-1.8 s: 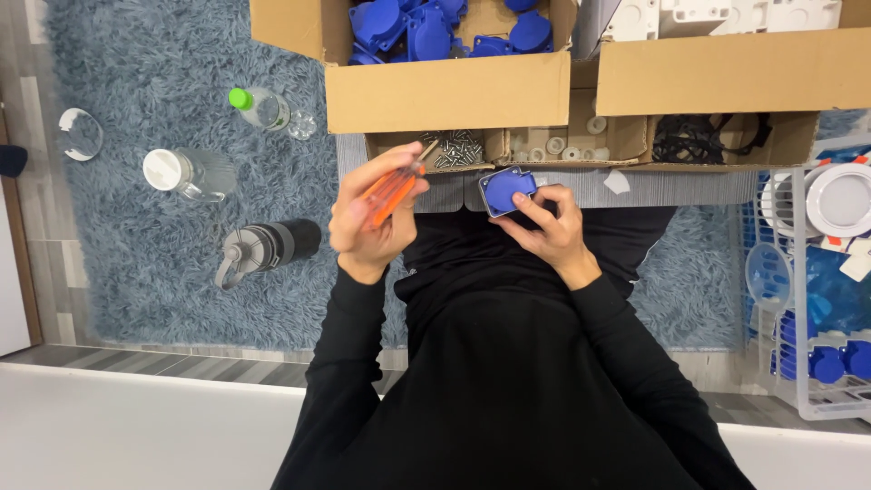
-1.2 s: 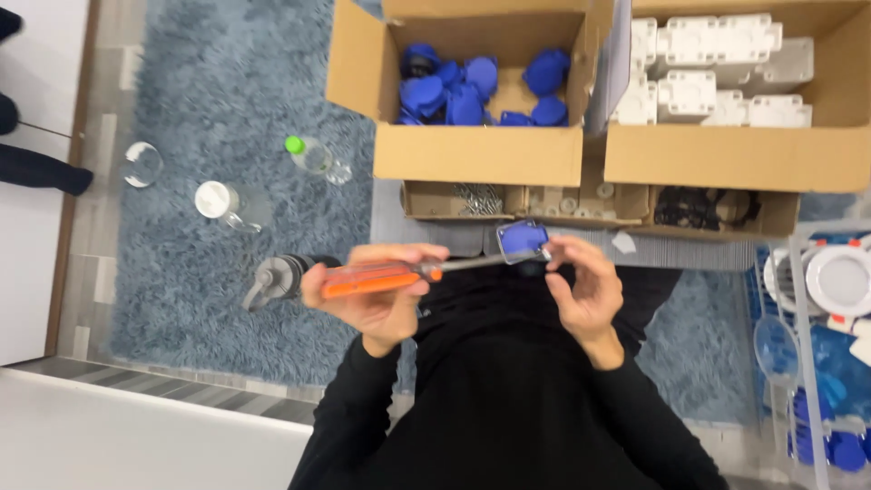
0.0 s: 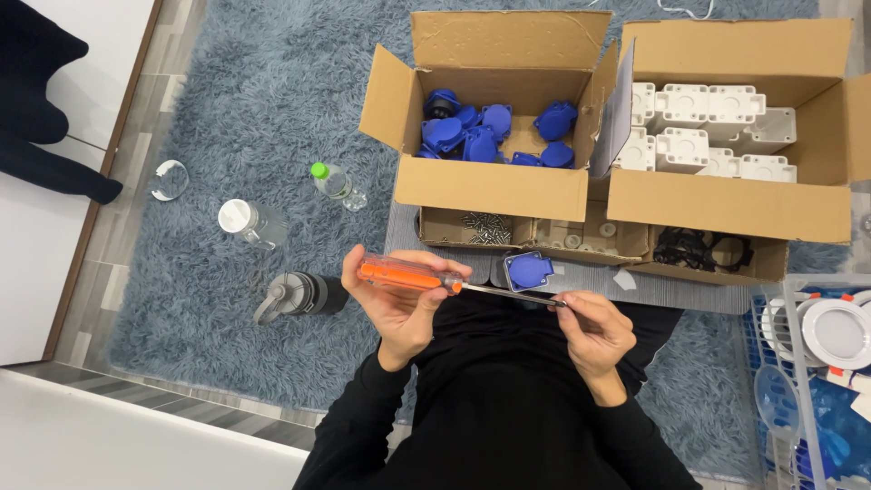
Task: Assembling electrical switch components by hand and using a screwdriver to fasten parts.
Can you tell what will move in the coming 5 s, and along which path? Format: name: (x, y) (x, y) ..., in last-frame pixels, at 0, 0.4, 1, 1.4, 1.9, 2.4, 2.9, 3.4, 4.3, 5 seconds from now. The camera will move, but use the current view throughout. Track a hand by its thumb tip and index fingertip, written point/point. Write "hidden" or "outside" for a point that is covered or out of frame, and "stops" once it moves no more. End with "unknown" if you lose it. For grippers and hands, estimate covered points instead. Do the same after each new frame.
orange-handled screwdriver: (438, 280) (439, 280) (430, 269) (460, 268) (501, 283) (508, 277) (502, 283) (502, 289) (513, 291) (517, 284)
small metal screw: (559, 304) (560, 305) (513, 273) (513, 265) hidden hidden hidden hidden hidden hidden
left hand: (445, 286)/(358, 243) (446, 286)/(361, 240) (445, 281)/(359, 233) (477, 280)/(423, 233) (527, 328)/(511, 270) (525, 305)/(524, 274) (510, 295)/(521, 267) (489, 286)/(529, 272) (501, 286)/(540, 270) (518, 290)/(538, 260)
right hand: (558, 304)/(566, 298) (558, 308)/(561, 299) (520, 300)/(537, 270) (525, 288)/(532, 271) (528, 287)/(535, 274) (531, 289)/(534, 276) (526, 292)/(532, 275) stops

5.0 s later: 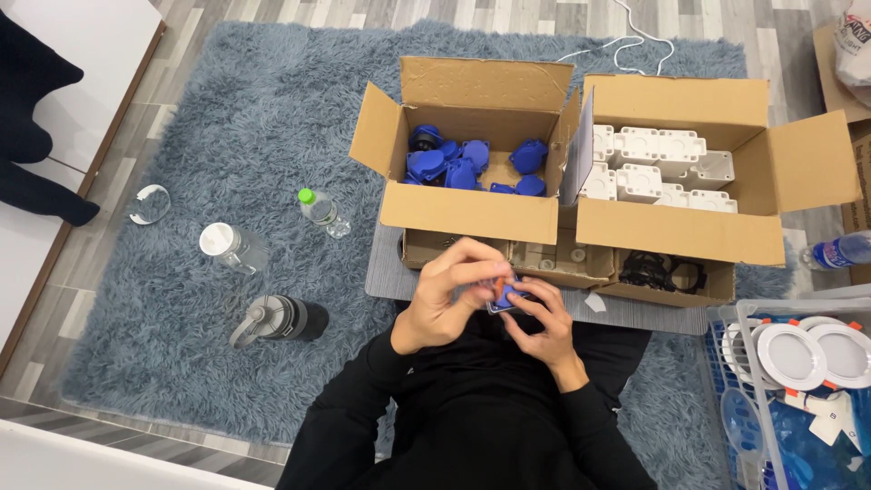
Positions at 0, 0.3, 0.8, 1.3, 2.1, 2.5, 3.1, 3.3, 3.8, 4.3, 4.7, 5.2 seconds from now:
left hand: (495, 292)/(513, 265) (500, 305)/(506, 266) (488, 287)/(513, 269) (490, 286)/(522, 275) (486, 292)/(522, 283) (484, 295)/(520, 285) (499, 336)/(515, 286) (476, 291)/(513, 270) (473, 291)/(509, 278) (481, 303)/(510, 276) (480, 293)/(515, 278) (492, 324)/(505, 282)

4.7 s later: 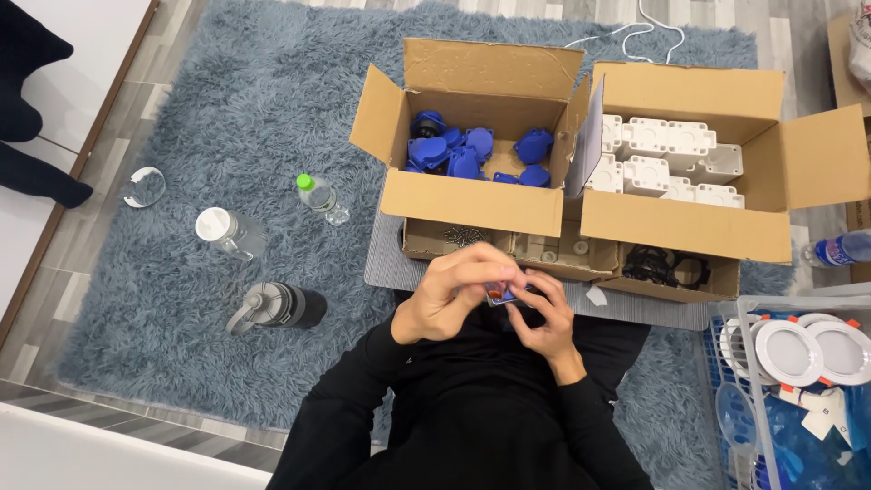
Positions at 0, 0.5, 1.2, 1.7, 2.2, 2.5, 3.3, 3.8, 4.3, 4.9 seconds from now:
orange-handled screwdriver: (493, 289) (487, 290) (490, 276) (505, 302) (499, 378) (515, 370) (502, 360) stops
white socket box with blue cover: (505, 291) (506, 289) (503, 286) (506, 280) (507, 282) (506, 282) (510, 322) (516, 324) (521, 324) (523, 325)
left hand: (487, 287)/(523, 272) (498, 319)/(512, 276) (488, 300)/(512, 269) (510, 303)/(524, 289) (495, 383)/(519, 388) (487, 373)/(519, 363) (495, 353)/(502, 296) (512, 351)/(515, 309) (512, 355)/(518, 308) (513, 337)/(524, 302)
right hand: (508, 301)/(513, 288) (506, 302)/(511, 288) (510, 306)/(516, 294) (513, 301)/(516, 294) (520, 304)/(541, 284) (501, 308)/(534, 268) (510, 350)/(535, 302) (530, 340)/(535, 305) (540, 339)/(544, 295) (525, 351)/(532, 315)

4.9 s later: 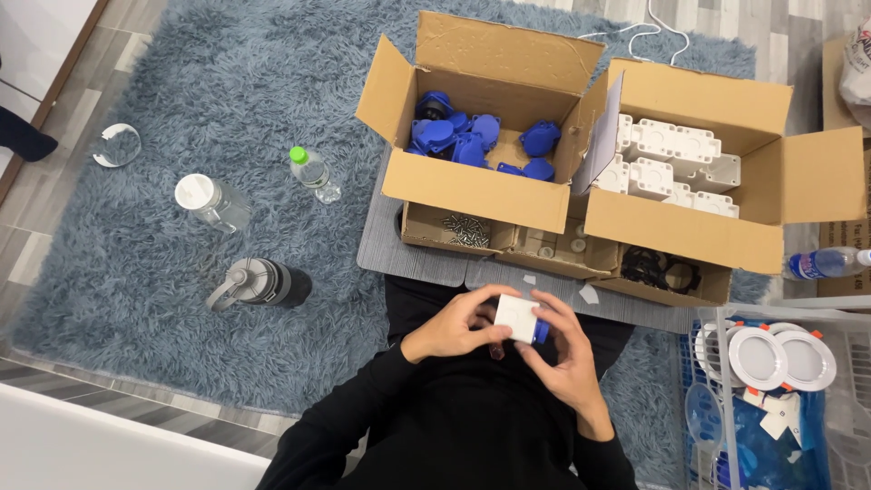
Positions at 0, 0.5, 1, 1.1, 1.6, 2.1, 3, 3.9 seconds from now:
left hand: (510, 331)/(522, 296) (512, 351)/(521, 291) (514, 353)/(526, 305) (514, 357)/(526, 316) (507, 323)/(518, 298) (512, 350)/(520, 292) (513, 336)/(515, 284) (507, 325)/(513, 284)
right hand: (520, 345)/(531, 310) (525, 333)/(532, 302) (536, 336)/(538, 285) (541, 329)/(533, 289) (514, 346)/(515, 315) (523, 329)/(531, 293) (514, 341)/(530, 299) (512, 340)/(527, 301)

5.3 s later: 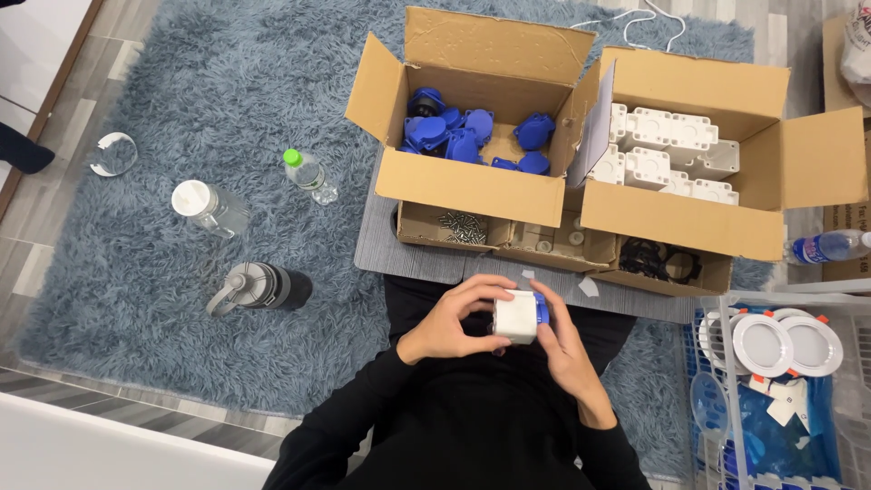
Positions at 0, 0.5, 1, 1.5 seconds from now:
left hand: (510, 345)/(515, 296) (506, 324)/(514, 288) (512, 347)/(515, 286) (511, 330)/(517, 292)
right hand: (541, 319)/(535, 280) (511, 341)/(519, 306) (534, 318)/(537, 285) (519, 350)/(529, 303)

